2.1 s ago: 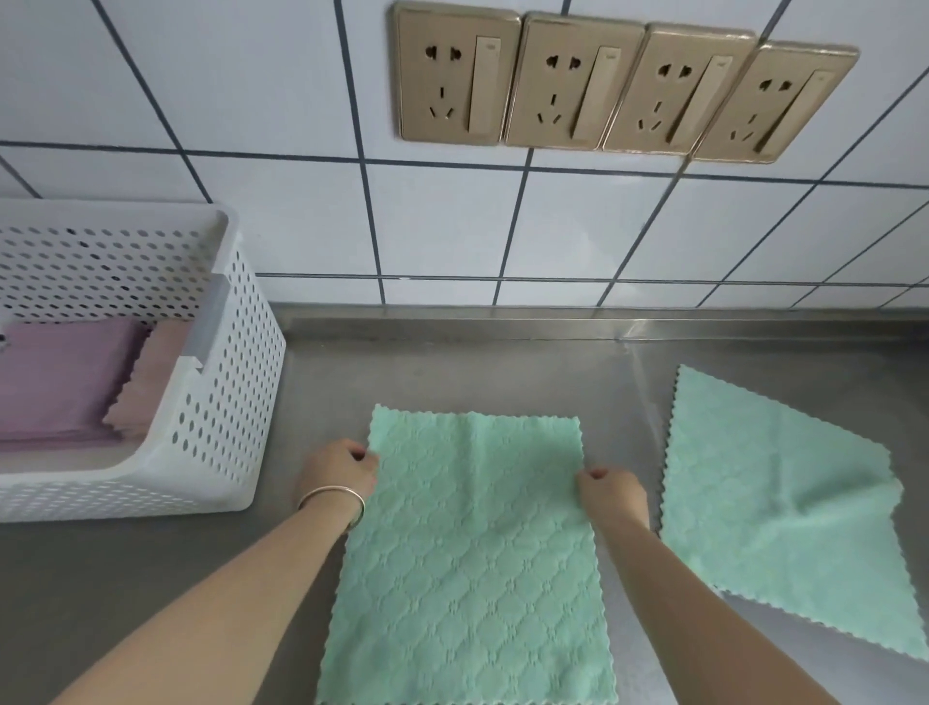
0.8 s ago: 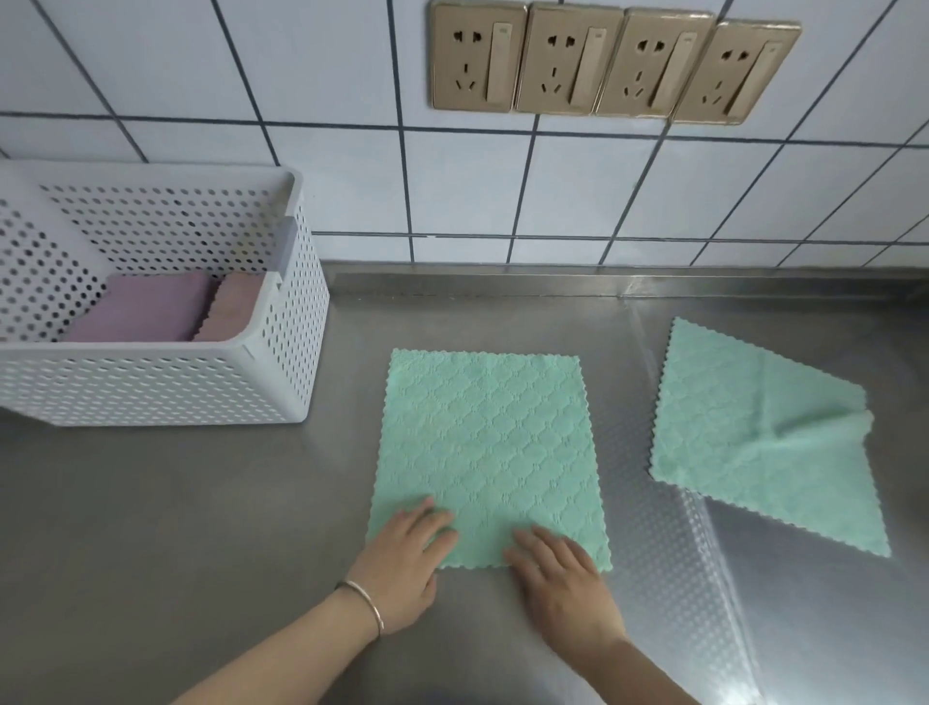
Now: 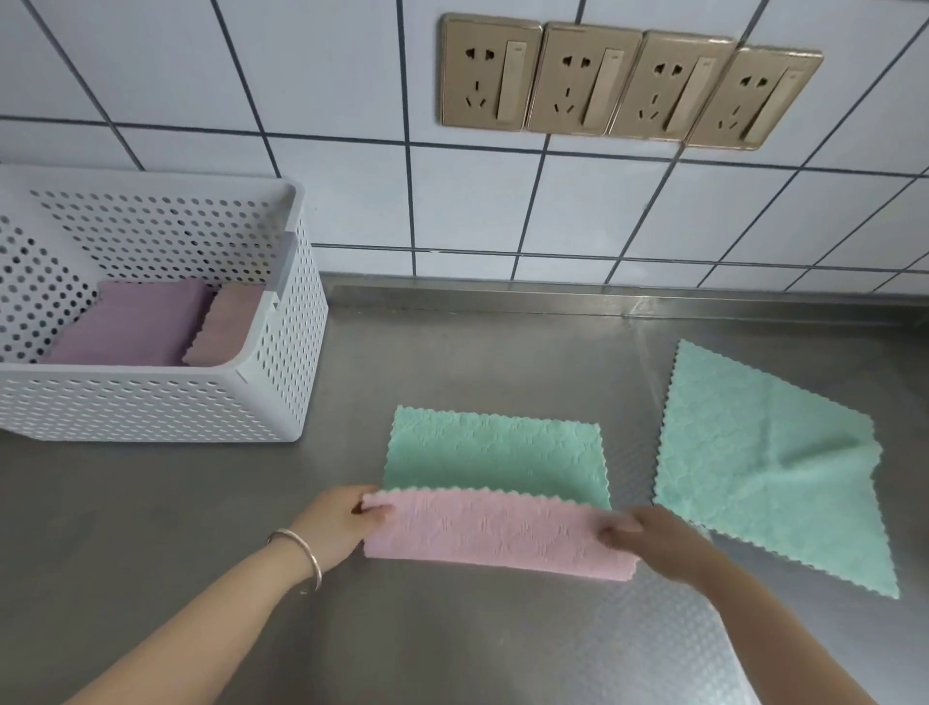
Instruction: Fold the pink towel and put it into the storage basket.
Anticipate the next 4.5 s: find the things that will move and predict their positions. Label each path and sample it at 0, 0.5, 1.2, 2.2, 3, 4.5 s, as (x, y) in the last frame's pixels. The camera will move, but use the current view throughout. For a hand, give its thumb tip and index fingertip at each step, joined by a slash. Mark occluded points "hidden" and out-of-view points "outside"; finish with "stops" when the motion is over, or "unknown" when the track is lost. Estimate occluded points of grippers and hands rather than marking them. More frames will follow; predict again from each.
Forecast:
pink and green towel: (498, 501) (501, 443) (505, 435) (470, 421) (431, 434) (432, 497)
left hand: (388, 508)/(380, 525) (402, 421)/(387, 429) (416, 422)/(385, 413) (543, 423)/(539, 441) (388, 437)/(389, 416) (394, 478)/(382, 478)
right hand: (599, 532)/(605, 546) (591, 451)/(598, 463) (595, 445)/(614, 459) (522, 465)/(528, 447) (445, 530)/(440, 466) (491, 486)/(500, 503)

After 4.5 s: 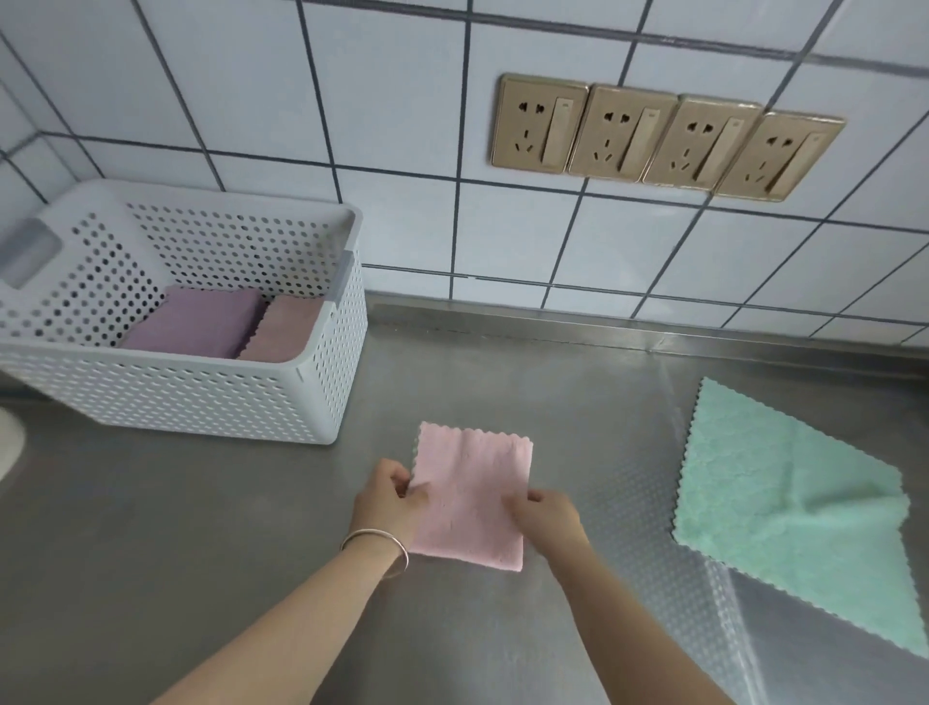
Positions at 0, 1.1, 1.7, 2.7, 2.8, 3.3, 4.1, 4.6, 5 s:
pink and green towel: (470, 494) (216, 264) (285, 320) (277, 322) stops
pink and green towel: (795, 504) (795, 504) (795, 504) (795, 504) (795, 504) (795, 504) (759, 492) (509, 464) (504, 488)
left hand: (422, 486)/(411, 484) (184, 267)/(203, 260) (257, 327)/(280, 312) (287, 252)/(311, 259) (318, 277)/(344, 270) (590, 508)/(601, 506) (647, 488)/(647, 489) (401, 523)/(397, 523) (399, 548)/(380, 541)
right hand: (514, 501)/(522, 518) (293, 262)/(296, 241) (318, 281)/(327, 287) (321, 246)/(313, 238) (342, 271)/(332, 258) (669, 532)/(655, 522) (857, 605)/(848, 598) (604, 517)/(596, 504) (603, 567)/(605, 557)

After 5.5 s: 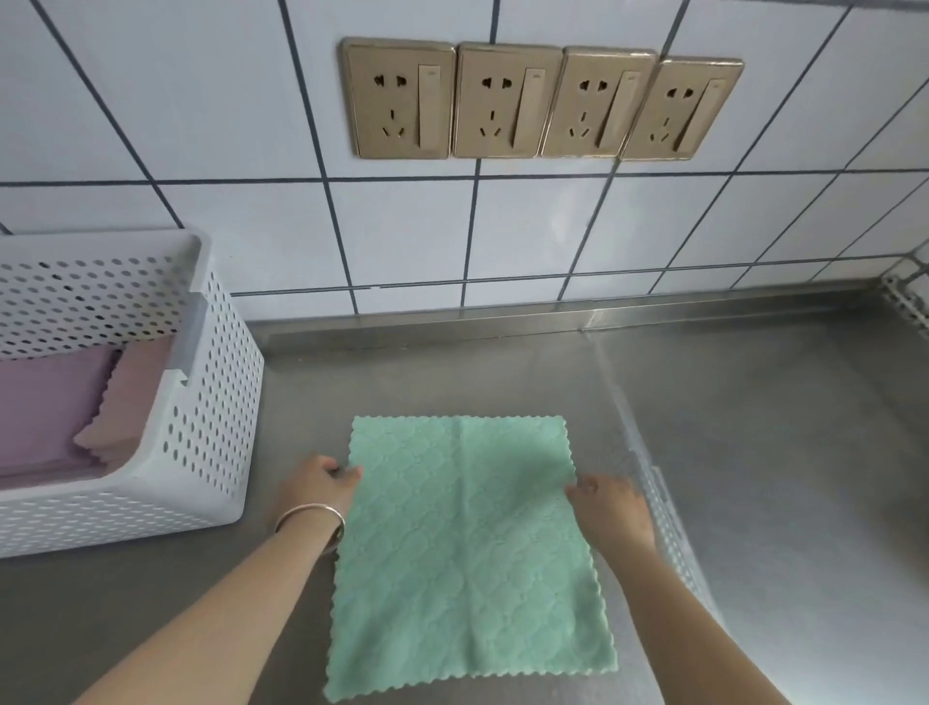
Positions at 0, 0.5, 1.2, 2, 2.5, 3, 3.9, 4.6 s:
pink and green towel: (466, 541) (452, 533) (456, 529) (459, 533) (458, 555) (460, 526) (458, 507) (455, 512)
left hand: (358, 463)/(338, 471) (340, 456)/(329, 459) (419, 529)/(389, 488) outside/(381, 648) (352, 649)/(349, 667) (347, 509)/(361, 516) (348, 466)/(331, 468) (443, 547)/(420, 491)
right hand: (570, 486)/(573, 507) (538, 460)/(555, 442) (528, 521)/(545, 494) (565, 650)/(530, 611) (581, 620)/(578, 646) (553, 485)/(552, 494) (543, 446)/(562, 435) (531, 515)/(560, 495)

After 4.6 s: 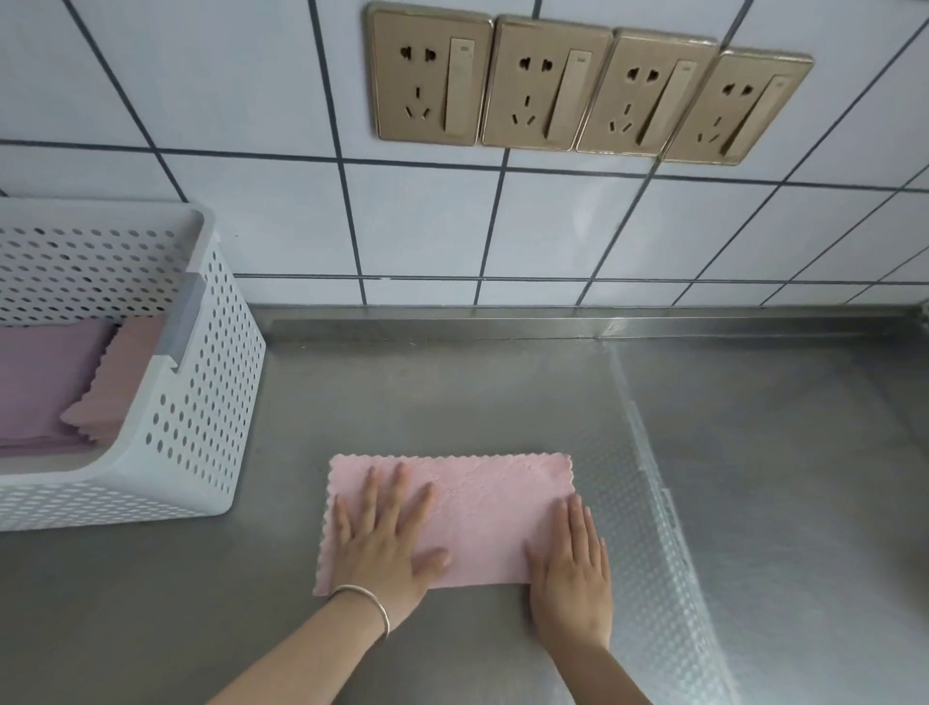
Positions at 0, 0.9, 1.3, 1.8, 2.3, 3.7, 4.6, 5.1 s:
pink and green towel: (453, 520) (408, 509) (399, 520) (389, 520) (392, 523) (292, 413) (158, 361) (180, 376)
left hand: (437, 558)/(418, 495) (477, 476)/(487, 480) (374, 486)/(380, 484) (339, 493)/(329, 479) (382, 542)/(371, 490) (162, 428)/(177, 416) (99, 359)/(117, 339) (146, 404)/(177, 337)
right hand: (533, 533)/(565, 512) (470, 550)/(467, 524) (435, 576)/(426, 500) (432, 573)/(415, 504) (399, 526)/(412, 472) (367, 405)/(379, 404) (208, 348)/(234, 322) (189, 357)/(220, 323)

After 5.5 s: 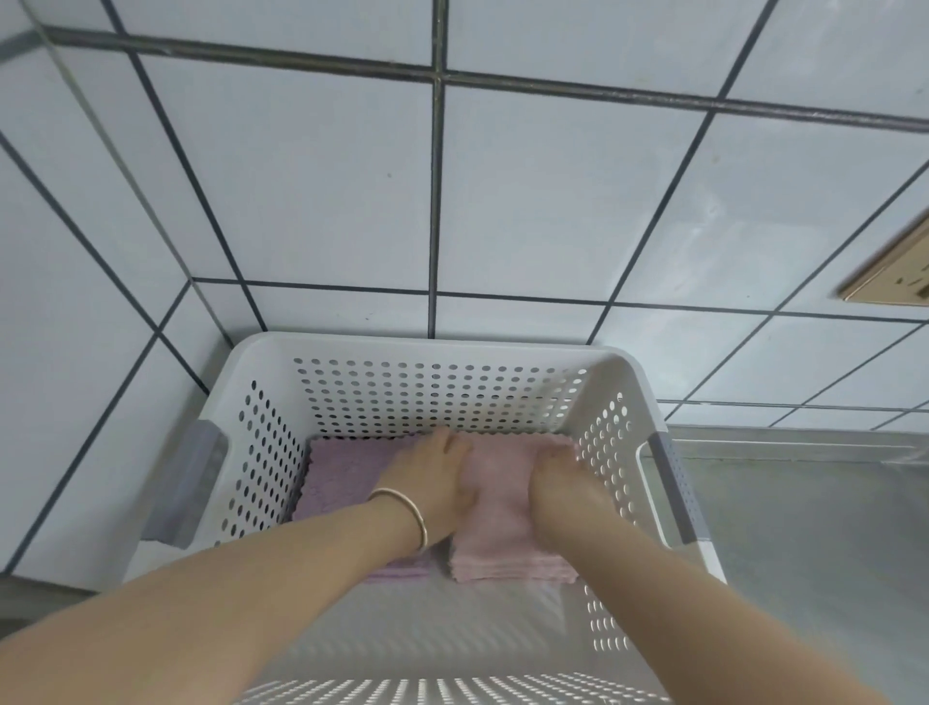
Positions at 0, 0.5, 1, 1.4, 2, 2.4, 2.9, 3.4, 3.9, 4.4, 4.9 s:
pink and green towel: (511, 501) (510, 503) (500, 502) (486, 497) (487, 503) (490, 503) (490, 503) (735, 645) outside hidden hidden
white perforated storage basket: (433, 526) (433, 526) (433, 526) (433, 526) (433, 526) (433, 526) (439, 526) (700, 696) outside hidden hidden
stack of folded purple towels: (356, 487) (360, 504) (358, 509) (355, 509) (356, 514) (353, 519) (353, 519) (569, 640) outside hidden hidden
left hand: (477, 486)/(471, 440) (406, 580)/(437, 509) (428, 551)/(413, 453) (415, 565)/(398, 466) (361, 539)/(381, 478) (337, 402)/(337, 354) (250, 466)/(220, 470) (474, 554)/(486, 572) outside unknown
right hand: (549, 486)/(565, 439) (547, 491)/(552, 489) (524, 500)/(535, 502) (505, 498)/(542, 458) (436, 554)/(448, 454) (499, 450)/(491, 433) (680, 450)/(659, 488) outside unknown

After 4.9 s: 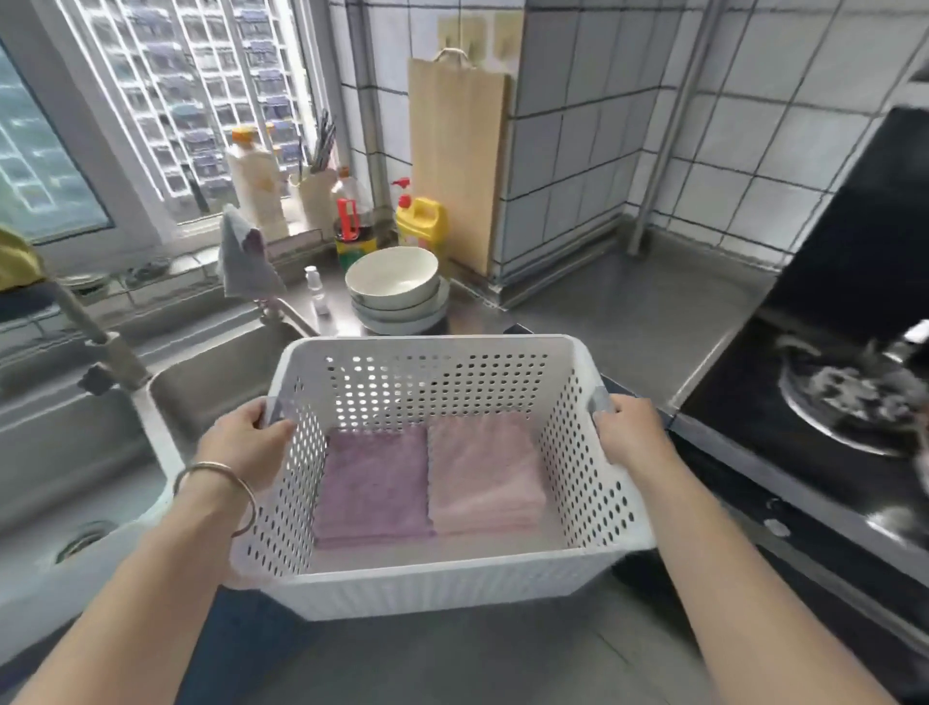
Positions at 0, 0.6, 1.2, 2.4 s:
pink and green towel: (483, 467) (596, 347) (618, 321) (646, 272)
white perforated storage basket: (438, 477) (566, 337) (595, 312) (643, 275)
stack of folded purple towels: (373, 484) (520, 336) (551, 318) (617, 297)
left hand: (288, 418)/(297, 412) (487, 273)/(486, 278) (518, 263)/(526, 260) (618, 262)/(596, 277)
right hand: (605, 402)/(600, 428) (692, 318)/(687, 318) (709, 284)/(703, 281) (701, 284)/(727, 262)

